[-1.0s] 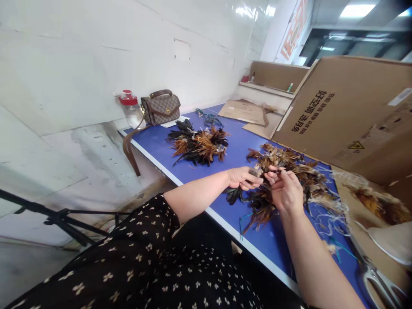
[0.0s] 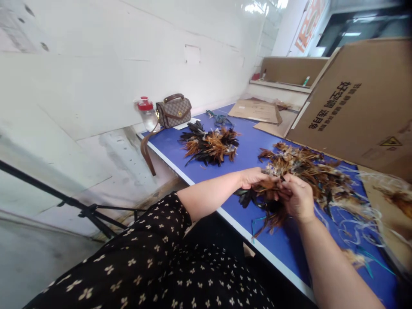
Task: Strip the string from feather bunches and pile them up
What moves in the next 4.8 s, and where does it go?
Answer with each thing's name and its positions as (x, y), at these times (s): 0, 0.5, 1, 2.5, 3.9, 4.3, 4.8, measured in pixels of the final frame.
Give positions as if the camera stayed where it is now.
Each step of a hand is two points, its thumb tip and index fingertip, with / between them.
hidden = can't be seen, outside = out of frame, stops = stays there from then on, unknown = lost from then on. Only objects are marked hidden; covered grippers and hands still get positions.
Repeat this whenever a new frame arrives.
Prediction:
bundle of black feathers: (254, 187) (258, 179) (256, 177) (260, 175) hidden (254, 165) (259, 166)
left hand: (281, 184)/(277, 183) (276, 166)/(268, 165) (278, 168)/(268, 166) (276, 160)/(271, 166) unknown
right hand: (284, 177)/(284, 189) (272, 183)/(275, 191) (271, 189)/(269, 186) (261, 190)/(259, 192) (288, 175)/(288, 178) (304, 178)/(304, 177) (294, 188)/(302, 193)

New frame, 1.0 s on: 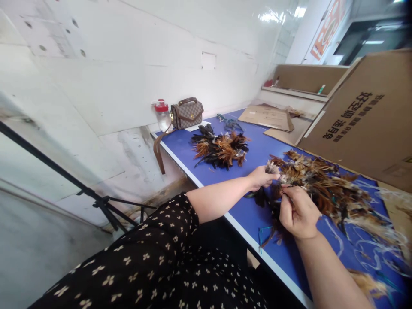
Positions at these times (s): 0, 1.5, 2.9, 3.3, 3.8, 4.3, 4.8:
bundle of black feathers: (265, 185) (270, 182) hidden (263, 172) (269, 174) (268, 173) (274, 188)
small strung bunch of brown feathers: (274, 232) (274, 232) (274, 232) (274, 232) (274, 232) (275, 223) (283, 198)
right hand: (280, 198)/(279, 195) (269, 198)/(268, 200) (299, 185)/(299, 189) (317, 189)/(317, 189) (305, 200)/(313, 206) (271, 217)/(278, 223) (297, 185)/(296, 188)

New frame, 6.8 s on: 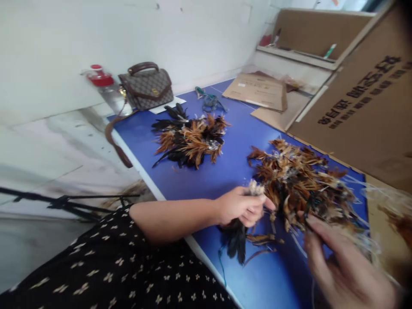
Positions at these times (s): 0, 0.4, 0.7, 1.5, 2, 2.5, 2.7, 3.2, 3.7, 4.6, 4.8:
bundle of black feathers: (241, 225) (242, 218) (245, 210) (236, 215) (236, 213) (239, 212) (238, 211) (241, 208) (238, 211) stops
tangle of strung brown feathers: (299, 185) (299, 185) (299, 185) (289, 172) (291, 177) (293, 176) (293, 176) (296, 180) (299, 180) (292, 177) (289, 175)
left hand: (272, 198)/(271, 208) (264, 187)/(270, 199) (260, 181)/(255, 194) (262, 184)/(253, 195) (264, 185)/(257, 194) (266, 188)/(268, 199) (262, 180)/(256, 194) (258, 181)/(256, 196) (262, 183)/(257, 194) (265, 188)/(257, 198) (268, 192)/(259, 198)
right hand: (306, 234)/(311, 218) (269, 231)/(264, 219) (283, 215)/(279, 199) (303, 180)/(299, 177) (308, 185)/(308, 190) (259, 203)/(259, 215) (275, 205)/(275, 210) (317, 210)/(318, 208) (327, 207)/(332, 207) unknown

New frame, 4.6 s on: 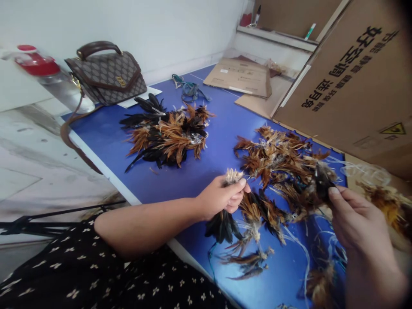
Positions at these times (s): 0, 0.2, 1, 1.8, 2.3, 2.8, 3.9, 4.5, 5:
bundle of black feathers: (225, 213) (225, 212) (222, 212) (224, 212) (224, 203) (221, 228) (217, 239) (214, 173) (219, 179)
left hand: (252, 180)/(246, 191) (256, 184)/(248, 191) (257, 182)/(233, 191) (253, 177)/(257, 186) (243, 167)/(245, 181) (265, 208)/(254, 220) (268, 228)/(248, 224) (221, 143)/(221, 153) (232, 153)/(226, 164)

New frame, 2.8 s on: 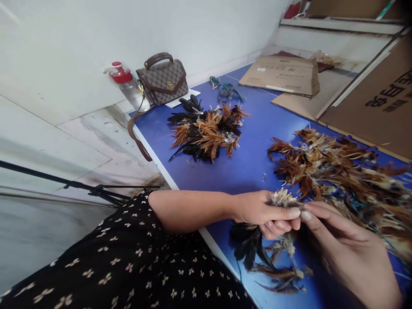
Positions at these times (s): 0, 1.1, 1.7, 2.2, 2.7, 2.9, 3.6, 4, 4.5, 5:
bundle of black feathers: (256, 230) (249, 240) (251, 173) (256, 180) (254, 181) (252, 182) (252, 187) (253, 188) (254, 191) (254, 195)
tangle of strung brown feathers: (335, 176) (335, 176) (335, 176) (335, 176) (335, 176) (335, 176) (340, 171) (337, 183) (335, 185) (335, 187)
left hand: (314, 220)/(295, 231) (313, 244)/(285, 234) (261, 143)/(259, 154) (275, 154)/(264, 166) (279, 161)/(260, 168) (279, 163)/(259, 168) (279, 168)/(270, 172) (280, 169)/(268, 174) (283, 173)/(272, 179) (288, 180)/(277, 184)
right hand: (303, 216)/(301, 209) (294, 210)/(284, 203) (320, 224)/(319, 218) (354, 209)/(352, 210) (331, 209)/(330, 203) (316, 220)/(305, 216) (321, 184)/(320, 169) (369, 195)/(367, 186) (377, 187)/(382, 191) outside

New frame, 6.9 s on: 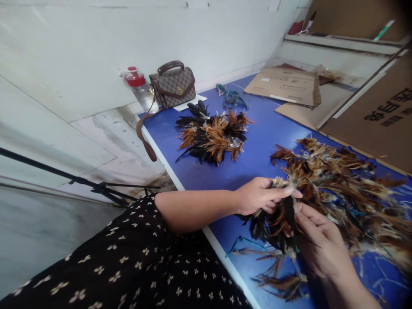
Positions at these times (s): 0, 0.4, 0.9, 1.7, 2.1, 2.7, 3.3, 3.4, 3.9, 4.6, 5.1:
bundle of black feathers: (265, 213) (268, 213) (261, 217) (261, 219) (260, 217) (261, 222) (261, 221) (261, 221) (261, 223) (262, 221) (261, 219)
left hand: (301, 190)/(295, 201) (298, 194)/(293, 201) (299, 213)/(285, 212) (292, 200)/(286, 205) (291, 194)/(287, 201) (295, 202)/(293, 208) (290, 206)/(283, 210) (292, 206)/(282, 210) (292, 208)/(279, 212) (292, 207)/(280, 209) (289, 205)/(276, 206)
right hand: (292, 211)/(284, 214) (288, 209)/(288, 222) (297, 205)/(293, 198) (297, 208)/(299, 205) (299, 209)/(302, 206) (313, 204)/(323, 197) (295, 210)/(298, 202) (293, 211)/(297, 203) (294, 211)/(298, 209) (290, 209)/(297, 195) (295, 212)/(293, 210)

